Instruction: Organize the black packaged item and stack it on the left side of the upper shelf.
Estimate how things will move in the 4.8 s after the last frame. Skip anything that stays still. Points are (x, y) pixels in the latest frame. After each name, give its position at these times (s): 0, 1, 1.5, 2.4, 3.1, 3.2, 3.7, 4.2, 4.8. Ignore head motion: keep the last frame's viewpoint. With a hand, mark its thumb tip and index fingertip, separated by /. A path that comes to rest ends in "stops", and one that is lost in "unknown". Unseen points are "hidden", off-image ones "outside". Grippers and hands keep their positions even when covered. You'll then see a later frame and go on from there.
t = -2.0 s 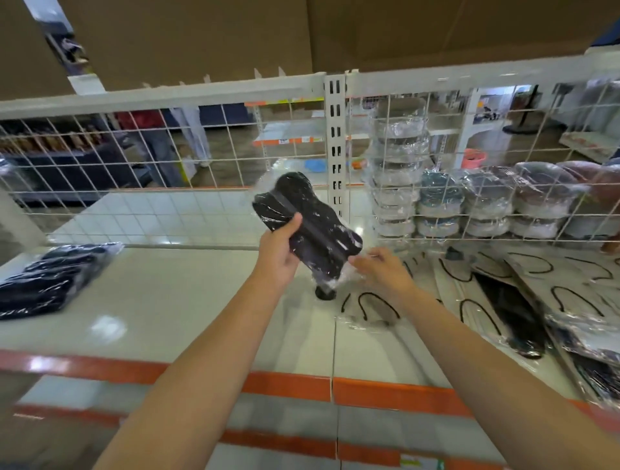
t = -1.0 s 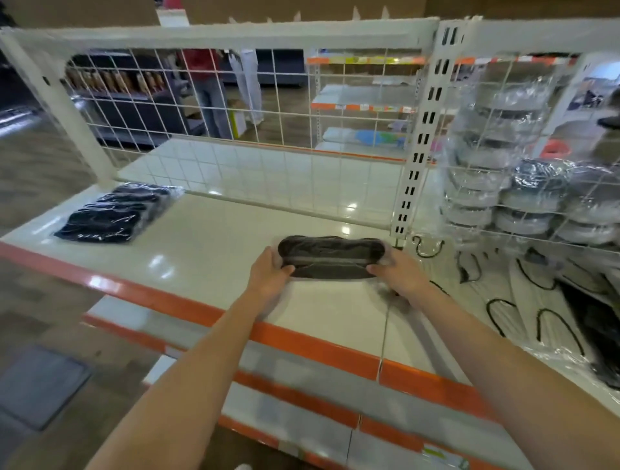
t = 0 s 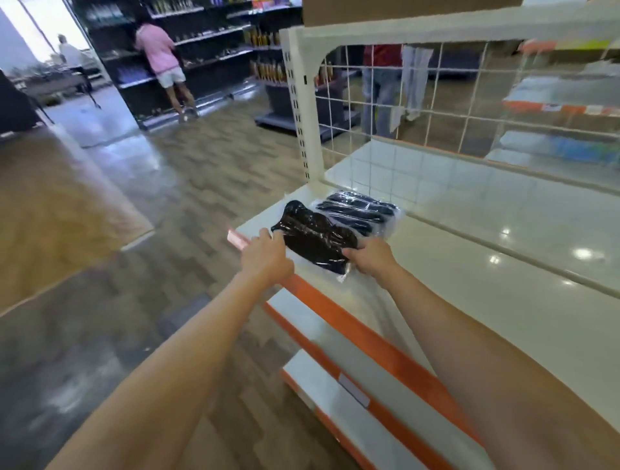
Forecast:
left hand: (284, 258)/(277, 241) (448, 269)/(445, 256) outside unknown
right hand: (345, 253)/(352, 251) (514, 277)/(515, 257) outside unknown

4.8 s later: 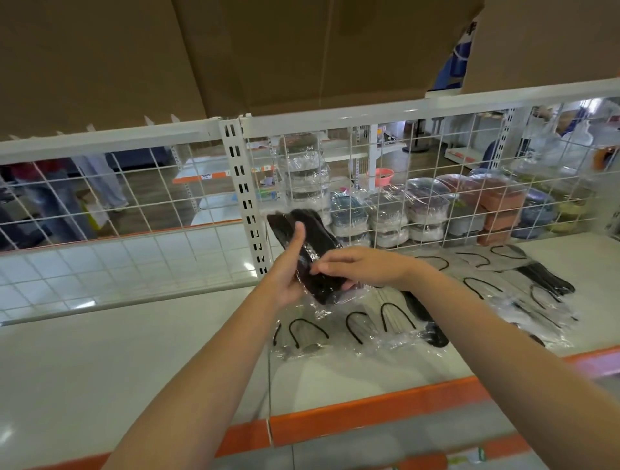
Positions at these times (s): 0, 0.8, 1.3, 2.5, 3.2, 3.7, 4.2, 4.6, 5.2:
black masks in clear wrap: (312, 254) (235, 276) (182, 286) (110, 322) outside outside outside outside hidden
left hand: (308, 229)/(328, 246) (222, 265)/(220, 260) (126, 302)/(113, 294) (41, 337)/(36, 328) outside outside outside (153, 336)/(157, 331) (208, 261)/(246, 299)
right hand: (320, 263)/(313, 271) (253, 295)/(263, 285) (219, 272)/(220, 261) (142, 311)/(146, 305) outside outside (36, 351)/(46, 333) (230, 321)/(240, 308) (250, 257)/(249, 260)

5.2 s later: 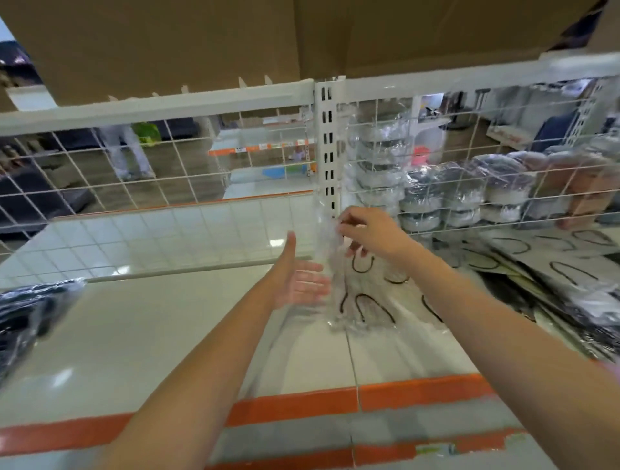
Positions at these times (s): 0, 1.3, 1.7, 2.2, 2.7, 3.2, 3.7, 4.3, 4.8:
black masks in clear wrap: hidden (463, 268) (445, 253) (439, 255) (428, 257) (461, 275) (454, 277) (480, 264) (447, 237)
left hand: (295, 230)/(328, 271) (419, 216)/(436, 243) (422, 256)/(426, 249) (415, 249)/(419, 251) (403, 249)/(411, 251) (434, 266)/(441, 270) (426, 267)/(436, 271) (430, 242)/(445, 252) (426, 260)/(417, 247)
right hand: (341, 228)/(340, 232) (476, 223)/(480, 230) (523, 285)/(517, 294) (517, 307)/(533, 301) (537, 303)/(551, 296) (524, 310)/(526, 304) (530, 302)/(533, 305) (520, 216)/(529, 202) (452, 254)/(451, 238)

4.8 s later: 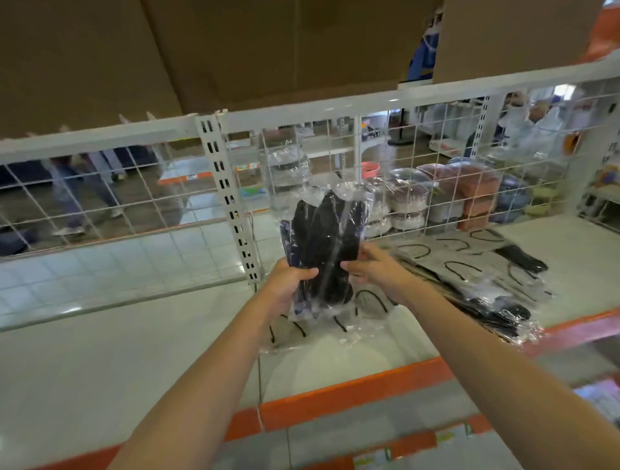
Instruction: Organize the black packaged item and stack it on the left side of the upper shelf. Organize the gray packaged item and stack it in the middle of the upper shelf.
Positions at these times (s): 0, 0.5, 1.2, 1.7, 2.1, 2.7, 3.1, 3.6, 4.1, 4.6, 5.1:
black masks in clear wrap: (326, 250) (248, 266) (163, 334) (149, 339) (15, 375) outside outside outside hidden hidden hidden
gray masks with black loops in clear wrap: hidden hidden hidden hidden hidden hidden hidden hidden (363, 286) (363, 286) (339, 277)
left hand: (320, 273)/(315, 261) (245, 257)/(241, 252) (121, 358)/(112, 347) (120, 360)/(110, 349) outside outside outside outside (215, 310)/(219, 302) (359, 302)/(359, 299) (328, 285)/(330, 282)
right hand: (342, 264)/(344, 250) (285, 275)/(297, 277) (206, 317)/(206, 303) (195, 323)/(199, 312) (85, 348)/(89, 344) outside outside outside (269, 310)/(269, 292) (427, 308)/(429, 301) (393, 288)/(389, 288)

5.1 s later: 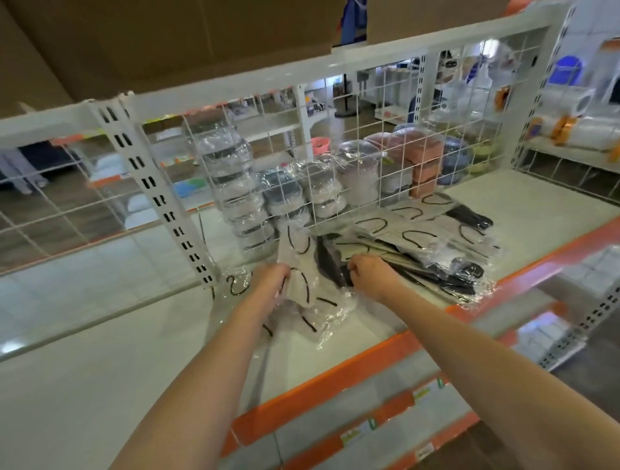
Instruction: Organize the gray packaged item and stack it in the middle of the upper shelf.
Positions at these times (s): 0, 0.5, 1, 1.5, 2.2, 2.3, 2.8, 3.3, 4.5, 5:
gray masks with black loops in clear wrap: (299, 266) (232, 259) (259, 249) (253, 287) (243, 290) (242, 286) (244, 282) (218, 288) (86, 346) (33, 361)
left hand: (289, 276)/(291, 273) (221, 290)/(218, 268) (246, 246)/(258, 256) (256, 283)/(249, 278) (224, 273)/(239, 275) (227, 266)/(239, 268) (210, 252)/(239, 256) (213, 283)/(207, 278) (80, 336)/(79, 333) outside
right hand: (355, 268)/(351, 268) (316, 283)/(329, 269) (270, 244)/(282, 249) (262, 262)/(269, 257) (287, 214)/(287, 222) (290, 213)/(290, 222) (278, 222)/(281, 221) (317, 281)/(325, 269) (151, 339)/(174, 318) (94, 330)/(90, 313)

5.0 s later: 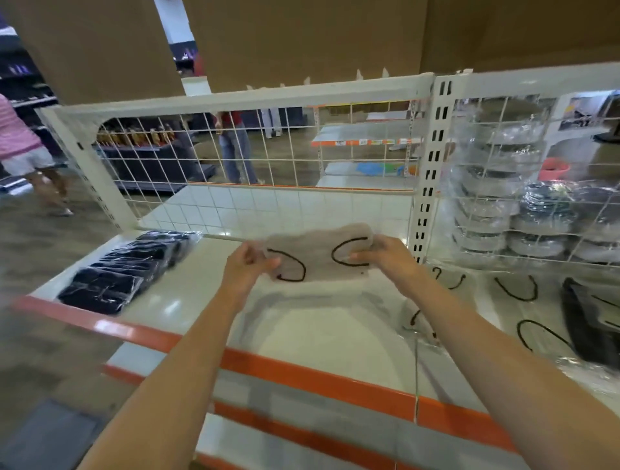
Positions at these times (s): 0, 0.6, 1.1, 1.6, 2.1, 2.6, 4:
gray masks with black loops in clear wrap: (319, 257) (323, 290) (263, 282) (247, 262) stops
gray masks with black loops in clear wrap: (438, 300) (438, 300) (438, 300) (438, 300) (438, 300) (437, 302) (405, 283)
left hand: (281, 263)/(266, 254) (296, 300)/(280, 288) (218, 280)/(210, 261) (192, 274)/(198, 262) (223, 270)/(229, 261) (334, 290)/(332, 279) (393, 237)/(421, 262)
right hand: (350, 256)/(351, 242) (357, 292)/(364, 281) (283, 285)/(287, 279) (269, 256)/(271, 252) (289, 256)/(301, 239) (415, 290)/(434, 276) (419, 275)/(417, 282)

